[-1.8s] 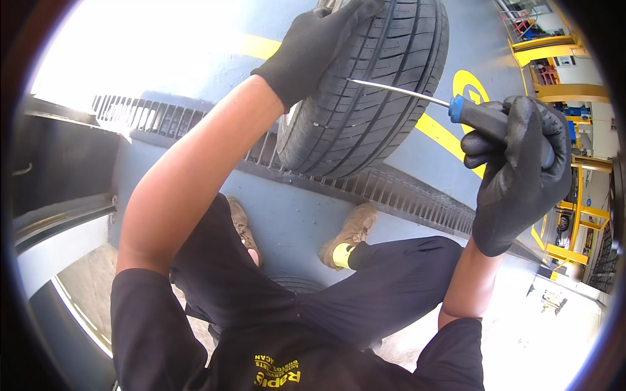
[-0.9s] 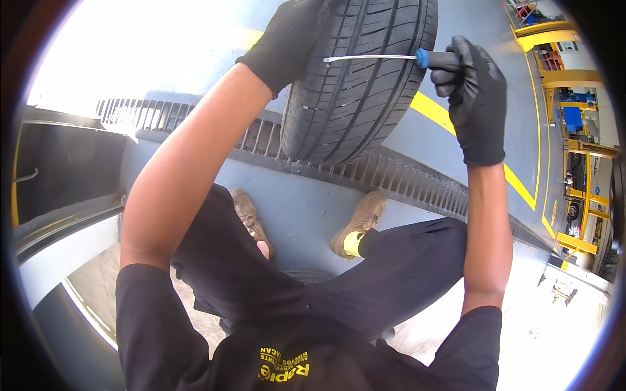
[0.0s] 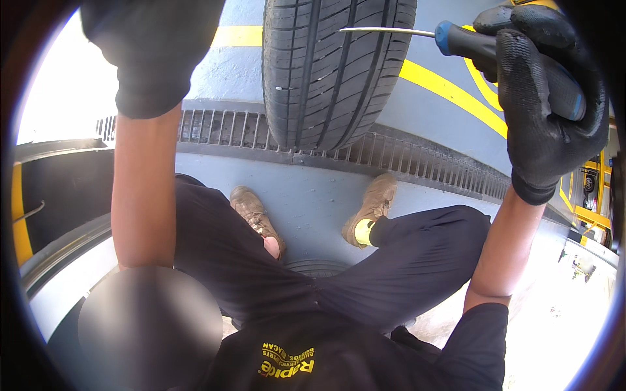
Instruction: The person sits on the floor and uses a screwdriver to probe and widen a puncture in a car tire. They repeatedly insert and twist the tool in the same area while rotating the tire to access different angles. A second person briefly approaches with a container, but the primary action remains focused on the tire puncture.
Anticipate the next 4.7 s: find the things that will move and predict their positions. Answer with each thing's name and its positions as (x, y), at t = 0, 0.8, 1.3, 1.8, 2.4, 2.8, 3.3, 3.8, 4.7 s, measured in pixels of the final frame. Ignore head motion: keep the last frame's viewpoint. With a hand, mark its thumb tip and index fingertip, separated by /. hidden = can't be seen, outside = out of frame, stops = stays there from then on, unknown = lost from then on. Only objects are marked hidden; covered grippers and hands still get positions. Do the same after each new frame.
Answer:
black car tire on rim: (335, 57) (335, 57) (349, 60) (345, 67) (342, 73) (351, 67) (342, 69) (341, 73) (342, 80)
screwdriver with black and blue handle: (448, 38) (454, 44) (460, 67) (463, 42) (442, 31) (437, 55) (455, 51) (425, 35) hidden
right hand: (508, 53)/(524, 32) (520, 49)/(528, 25) (545, 91)/(548, 57) (543, 46)/(519, 15) outside (489, 29)/(477, 6) (543, 47)/(535, 18) (464, 20)/(456, 1) unknown

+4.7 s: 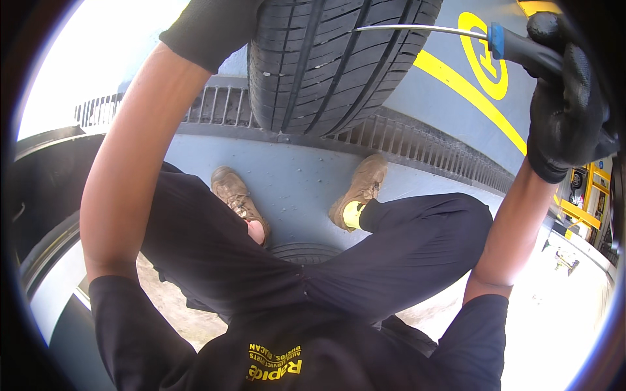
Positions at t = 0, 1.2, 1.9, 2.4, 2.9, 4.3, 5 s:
black car tire on rim: (338, 51) (318, 47) (322, 55) (332, 42) outside outside outside
screwdriver with black and blue handle: hidden (506, 23) (470, 12) (441, 14) (463, 19) (437, 37) (408, 34)
left hand: outside outside outside outside outside (399, 59)/(420, 19) (421, 63)/(430, 28)

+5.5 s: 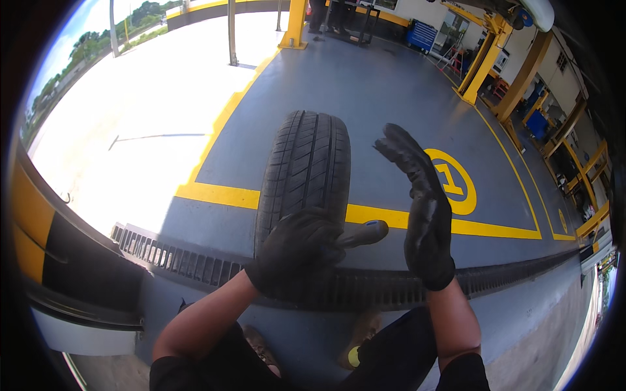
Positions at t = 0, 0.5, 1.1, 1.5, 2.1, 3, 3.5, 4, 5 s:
screwdriver with black and blue handle: (331, 243) (328, 242) (332, 238) (333, 238) (329, 237) (327, 224) stops
left hand: (336, 251)/(334, 234) (335, 247)/(337, 229) (342, 248)/(337, 232) (344, 247)/(338, 233) (337, 247)/(334, 231) (324, 236)/(325, 219) stops
right hand: (431, 191)/(400, 145) (339, 227)/(340, 187) (341, 229)/(341, 194) (341, 229)/(343, 194) (339, 230)/(342, 193) (331, 233)/(341, 182) stops

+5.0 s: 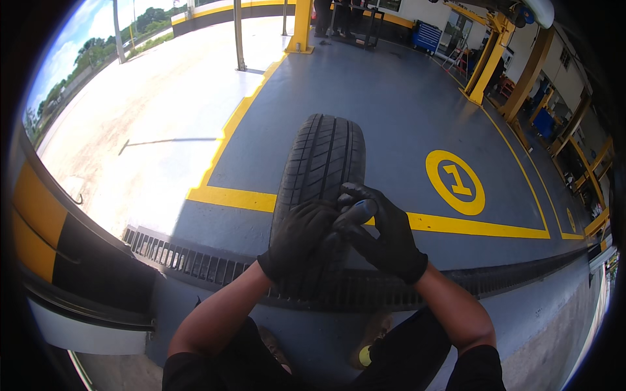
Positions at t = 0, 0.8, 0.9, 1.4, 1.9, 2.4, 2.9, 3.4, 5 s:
black car tire on rim: (317, 198) (317, 199) (317, 199) (324, 194) (320, 210) (322, 211) (332, 246) (336, 240) (325, 219)
screwdriver with black and blue handle: (339, 224) (348, 220) (347, 221) (351, 223) (386, 216) (372, 231) (383, 230) (389, 196) (338, 178)
left hand: (335, 235)/(338, 220) (335, 236)/(340, 222) (335, 237)/(339, 222) (335, 234)/(338, 219) (276, 184)/(270, 174) (293, 208)/(305, 205) (289, 209)/(304, 210) (308, 213)/(316, 188) (336, 215)/(299, 173)
right hand: (343, 232)/(350, 187) (358, 217)/(369, 190) (358, 217)/(368, 192) (348, 230)/(356, 217) (371, 200)/(368, 206) (376, 195)/(346, 204) (387, 201)/(362, 203) (381, 180)/(379, 185) (346, 161)/(355, 144)

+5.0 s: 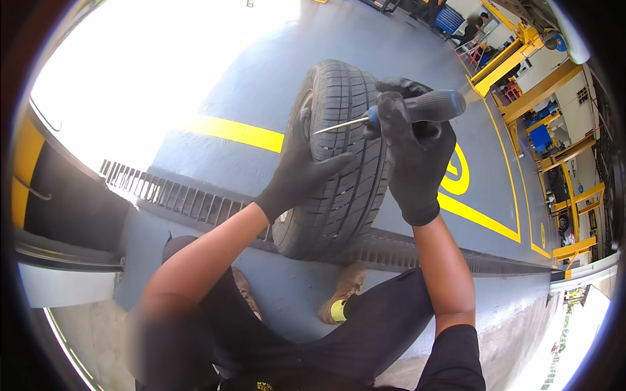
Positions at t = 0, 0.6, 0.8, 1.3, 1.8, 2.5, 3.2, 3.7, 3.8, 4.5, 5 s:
screwdriver with black and blue handle: (377, 116) (382, 155) (377, 152) (383, 136) (384, 147) (389, 164) (380, 163) (394, 149) (389, 146) (385, 148) (403, 148)
left hand: (346, 158)/(311, 109) (341, 156)/(311, 112) (336, 154)/(303, 114) (330, 156)/(299, 117) (332, 156)/(300, 118) (347, 168)/(306, 119) (351, 172)/(307, 126) (347, 173)/(308, 129) (346, 174)/(306, 130) (296, 151)/(303, 136) (281, 144)/(295, 148)
right hand: (393, 101)/(399, 89) (367, 146)/(385, 138) (380, 140)/(390, 139) (397, 112)/(385, 124) (399, 125)/(386, 134) (381, 165)/(393, 145) (359, 147)/(372, 140) (409, 118)/(388, 136) (408, 119)/(386, 137) (400, 121)/(382, 136) (430, 122)/(401, 135)

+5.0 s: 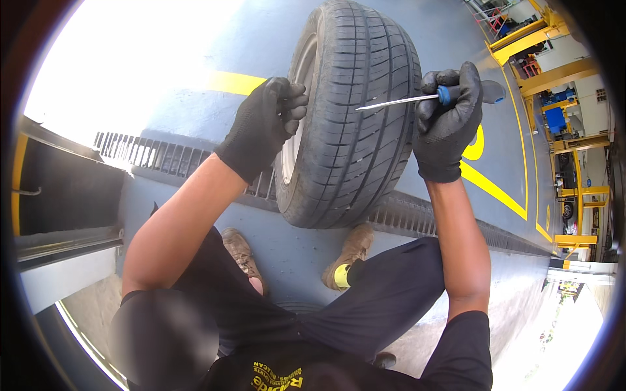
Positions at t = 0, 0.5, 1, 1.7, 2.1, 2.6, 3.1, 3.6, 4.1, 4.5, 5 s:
screwdriver with black and blue handle: (440, 96) (428, 89) (461, 101) (448, 78) (440, 74) (426, 84) (424, 85) (428, 90) (439, 77) (446, 66) (423, 85)
left hand: (280, 84)/(297, 90) (333, 52)/(321, 41) (308, 117)/(337, 80) (328, 88)/(329, 82) (342, 83)/(336, 81) (341, 82)/(334, 80) (340, 83)/(329, 83) (330, 77)/(321, 83) (322, 84)/(329, 81) (332, 86)/(337, 85) (331, 86)/(334, 84)
right hand: (477, 70)/(439, 80) (426, 80)/(438, 55) (489, 76)/(467, 83) (495, 29)/(472, 47) (434, 35)/(440, 34) (465, 37)/(461, 72) (461, 39)/(459, 75) (475, 48)/(461, 78) (489, 41)/(457, 57) (498, 29)/(462, 23) (484, 54)/(459, 60)

